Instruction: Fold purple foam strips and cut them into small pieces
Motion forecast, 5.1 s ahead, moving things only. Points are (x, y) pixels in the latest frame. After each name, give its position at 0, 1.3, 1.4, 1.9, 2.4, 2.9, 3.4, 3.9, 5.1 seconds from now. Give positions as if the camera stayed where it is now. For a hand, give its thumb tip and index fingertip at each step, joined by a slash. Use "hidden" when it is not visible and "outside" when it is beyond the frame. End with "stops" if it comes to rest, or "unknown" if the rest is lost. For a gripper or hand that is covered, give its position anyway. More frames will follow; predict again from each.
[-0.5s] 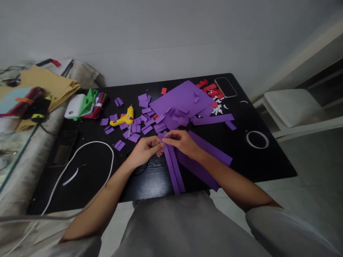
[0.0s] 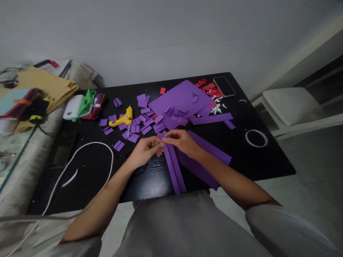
long layered purple foam strip: (173, 165) (180, 165) (180, 165) (179, 165) (177, 162) (175, 160) (176, 158) (168, 149) (163, 147)
left hand: (167, 146)/(163, 148) (162, 146)/(163, 142) (162, 145)/(163, 142) (161, 141)/(159, 145) (159, 138)/(157, 142) (157, 136)/(155, 141) (159, 136)/(156, 142) (147, 131)/(146, 134) (161, 139)/(155, 144)
right hand: (162, 140)/(164, 141) (162, 143)/(162, 143) (162, 143)/(162, 143) (161, 143)/(163, 143) (159, 142)/(158, 147) stops

